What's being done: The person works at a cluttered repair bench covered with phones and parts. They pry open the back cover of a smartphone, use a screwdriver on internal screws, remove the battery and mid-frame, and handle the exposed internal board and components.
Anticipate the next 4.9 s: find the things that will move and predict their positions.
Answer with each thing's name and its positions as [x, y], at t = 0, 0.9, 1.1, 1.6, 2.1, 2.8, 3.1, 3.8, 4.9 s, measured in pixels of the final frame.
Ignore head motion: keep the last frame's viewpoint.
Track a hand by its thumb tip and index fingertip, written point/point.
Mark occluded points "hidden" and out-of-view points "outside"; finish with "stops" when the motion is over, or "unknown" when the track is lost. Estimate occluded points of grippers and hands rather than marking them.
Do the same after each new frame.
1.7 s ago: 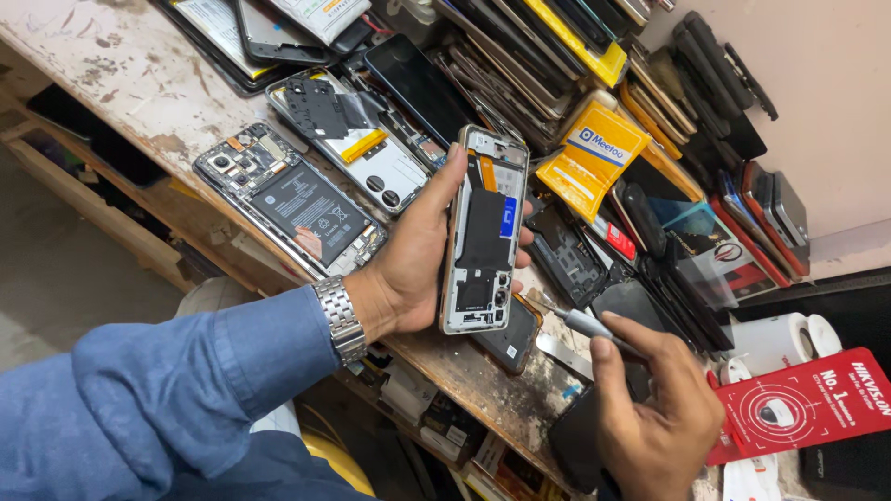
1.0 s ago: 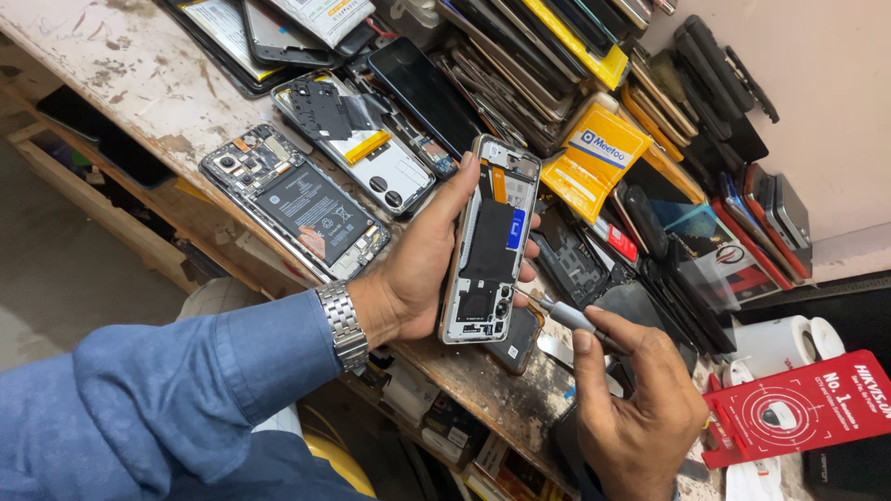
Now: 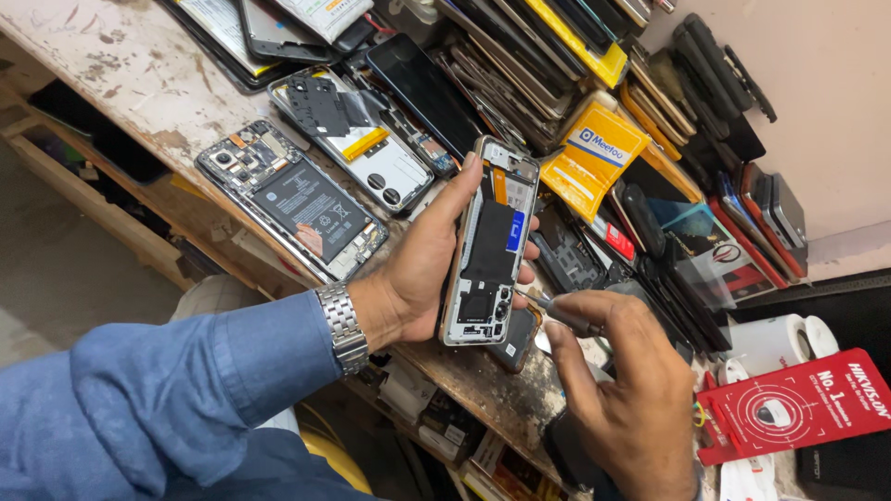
opened smartphone body with blue-labelled battery: [490, 242] [481, 237] [482, 236] [479, 239] [481, 243] [482, 243] [480, 242] [482, 268] [475, 248]
gold-edged phone mid-frame: [490, 242] [481, 237] [482, 236] [479, 239] [481, 243] [482, 243] [480, 242] [482, 268] [475, 248]
grey precision screwdriver: [565, 313] [559, 308] [558, 304] [550, 307] [555, 314] [557, 312] [552, 315] [548, 332] [552, 341]
left hand: [467, 156]/[535, 225] [463, 152]/[529, 219] [462, 152]/[526, 220] [460, 153]/[523, 222] [465, 157]/[525, 227] [461, 155]/[525, 228] [460, 153]/[526, 226] [485, 187]/[522, 255] [455, 163]/[520, 236]
right hand: [554, 328]/[570, 306] [553, 327]/[575, 296] [561, 312]/[571, 290] [567, 302]/[566, 288] [577, 305]/[571, 299] [570, 308]/[584, 294] [558, 312]/[570, 304] [538, 340]/[546, 324] [544, 343]/[557, 329]

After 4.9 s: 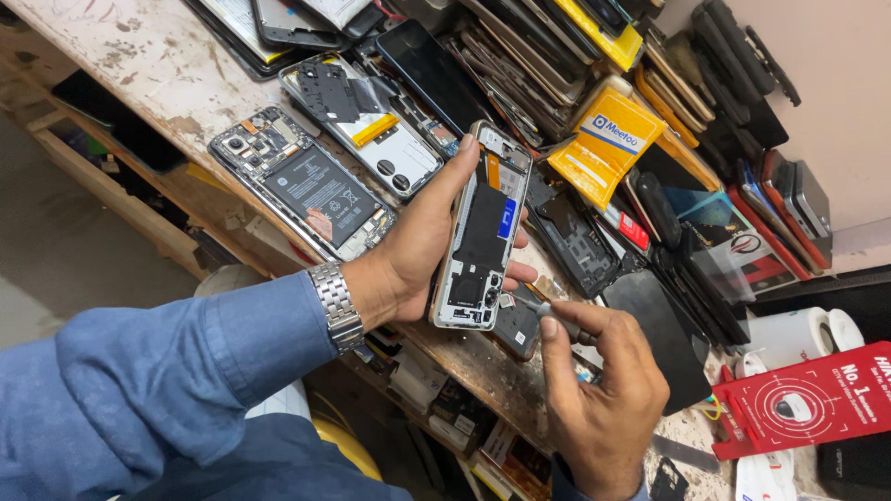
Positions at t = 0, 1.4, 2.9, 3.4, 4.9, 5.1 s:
opened smartphone body with blue-labelled battery: [482, 227] [487, 224] [485, 227] [482, 232] [486, 245] [489, 247]
gold-edged phone mid-frame: [482, 227] [487, 224] [485, 227] [482, 232] [486, 245] [489, 247]
grey precision screwdriver: [560, 320] [559, 311] [561, 316] [583, 325] [507, 278] [507, 276]
left hand: [461, 138]/[528, 216] [467, 135]/[529, 210] [468, 139]/[529, 217] [472, 142]/[521, 216] [484, 172]/[517, 230] [494, 182]/[521, 240]
right hand: [551, 322]/[565, 308] [580, 298]/[579, 284] [556, 318]/[567, 310] [579, 334]/[604, 319] [489, 292]/[505, 251] [489, 295]/[504, 279]

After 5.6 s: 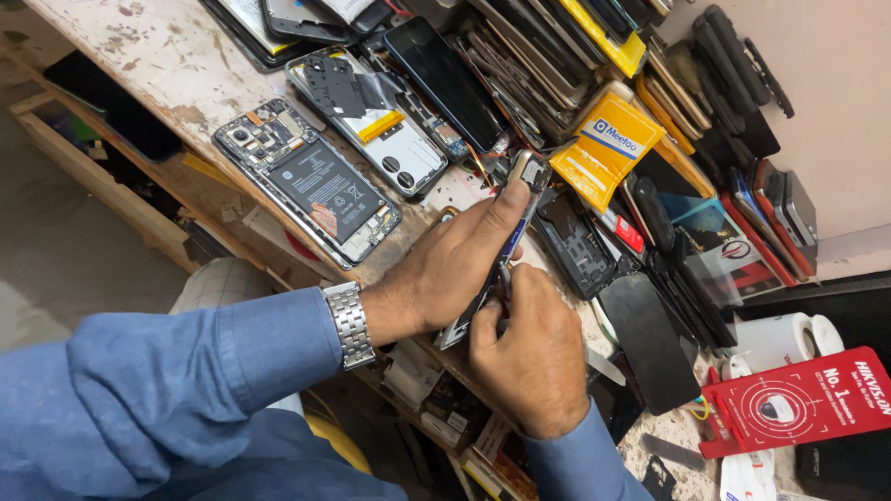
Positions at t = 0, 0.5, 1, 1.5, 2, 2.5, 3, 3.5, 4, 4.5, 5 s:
opened smartphone body with blue-labelled battery: [498, 257] [497, 252] [473, 204] [460, 199] [472, 229] [357, 158] [337, 158] [335, 173] [452, 223] [461, 230] [504, 226]
gold-edged phone mid-frame: [498, 257] [497, 252] [473, 204] [460, 199] [472, 229] [357, 158] [337, 158] [335, 173] [452, 223] [461, 230] [504, 226]
grey precision screwdriver: [505, 285] [492, 319] [522, 292] [541, 268] [555, 286] stops
smartphone with green line on its screen: hidden hidden hidden hidden hidden [881, 455] outside outside [798, 417] [782, 414] outside
left hand: [506, 197]/[516, 229] [520, 155]/[530, 239] [469, 116]/[499, 204] [438, 114]/[490, 186] [450, 146]/[497, 210] [375, 143]/[391, 174] [360, 163]/[360, 182] [367, 181]/[363, 197] [401, 126]/[502, 187] [414, 126]/[514, 181] [474, 136]/[536, 193]
right hand: [494, 302]/[508, 288] [506, 330]/[514, 313] [512, 304]/[512, 292] [541, 274]/[554, 248] [540, 498]/[496, 475] outside/[793, 486] outside [799, 466]/[830, 458] [747, 426]/[764, 417] [741, 433]/[751, 423] [627, 407]/[644, 381]

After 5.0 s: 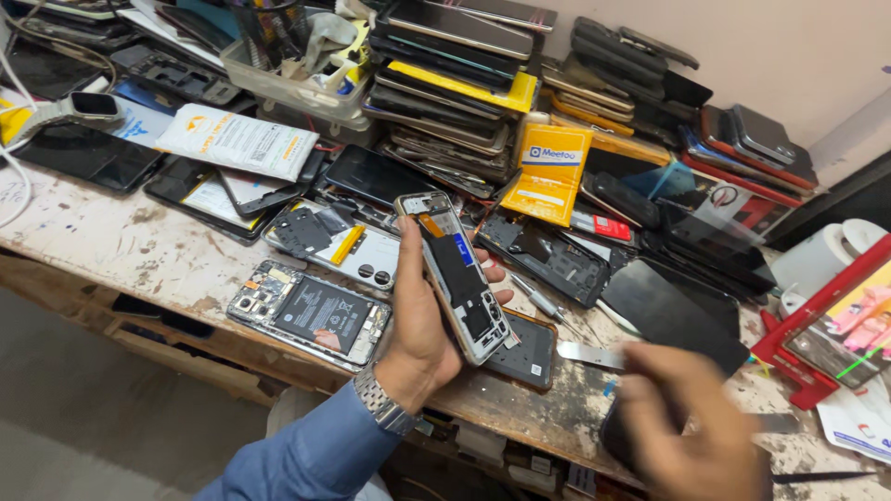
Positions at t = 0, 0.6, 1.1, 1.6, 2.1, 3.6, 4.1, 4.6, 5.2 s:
opened smartphone body with blue-labelled battery: [454, 278] [479, 278] [523, 260] [546, 287] [535, 283] [551, 299] [497, 297] [475, 303] [470, 313]
gold-edged phone mid-frame: [454, 278] [480, 274] [544, 250] [570, 281] [561, 273] [559, 266] [509, 281] [491, 295] [492, 306]
left hand: [396, 225]/[472, 240] [484, 263]/[481, 251] [544, 336]/[497, 210] [556, 345]/[522, 227] [533, 334]/[501, 224] [501, 313]/[530, 227] [462, 279]/[472, 248] [470, 277]/[440, 237] [488, 284]/[450, 244]
right hand: [634, 387]/[638, 357] [531, 359]/[529, 328] [614, 331]/[609, 278] [595, 326]/[586, 270] [591, 327]/[592, 277] [639, 323]/[635, 294] [595, 360]/[596, 338] [566, 363]/[581, 350] [562, 357]/[567, 346]

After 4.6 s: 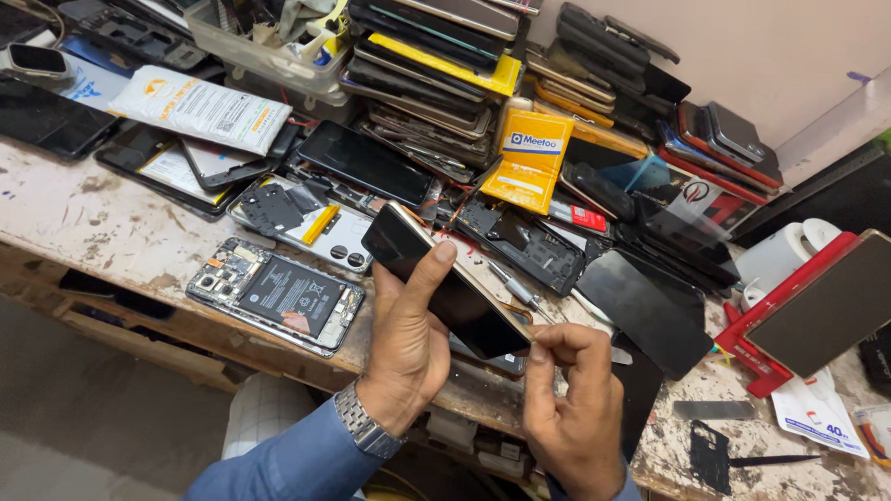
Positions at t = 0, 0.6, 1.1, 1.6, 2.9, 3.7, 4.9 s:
opened smartphone body with blue-labelled battery: [448, 283] [443, 292] [438, 278] [404, 294] [392, 298] [392, 293] [391, 290]
gold-edged phone mid-frame: [465, 276] [466, 286] [444, 273] [412, 275] [459, 256] [453, 254] [455, 249]
left hand: [445, 255]/[415, 215] [462, 263]/[426, 222] [414, 245]/[416, 200] [321, 231]/[414, 190] [342, 231]/[427, 215] [334, 219]/[411, 232] [334, 220]/[417, 238]
right hand: [537, 345]/[552, 332] [533, 339]/[539, 328] [500, 355]/[503, 312] [431, 383]/[465, 331] [528, 329]/[493, 313] [534, 317]/[486, 304] [535, 323]/[492, 305]

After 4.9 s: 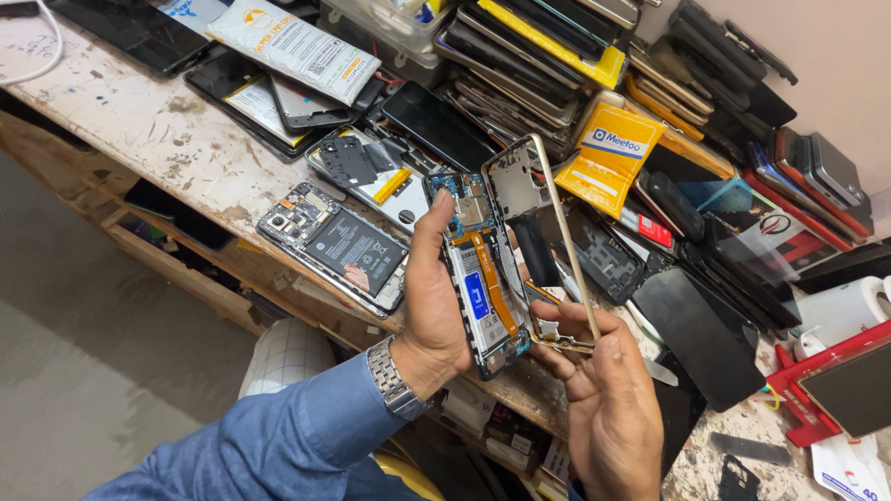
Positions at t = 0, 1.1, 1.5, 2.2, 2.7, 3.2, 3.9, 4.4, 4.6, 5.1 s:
opened smartphone body with blue-labelled battery: [477, 276] [483, 283] [499, 301] [496, 302] [495, 302] [492, 295] [484, 272] stops
gold-edged phone mid-frame: [540, 245] [529, 262] [532, 298] [540, 285] [537, 283] [523, 255] [514, 233] [510, 227] stops
left hand: [435, 194]/[513, 229] [526, 252]/[515, 212] [468, 225]/[523, 219] [456, 219]/[543, 222] [493, 229]/[523, 213] [511, 220]/[507, 200] [498, 202]/[473, 167] [487, 198]/[467, 158] [487, 201]/[468, 159] [481, 194]/[474, 157]
right hand: [616, 337]/[567, 309] [536, 342]/[564, 286] [532, 288]/[521, 239] [533, 278]/[512, 254] [532, 260]/[516, 235] [550, 263]/[545, 240] [511, 306]/[515, 287] [510, 304]/[513, 287] [509, 305]/[512, 286] [515, 296]/[515, 280]

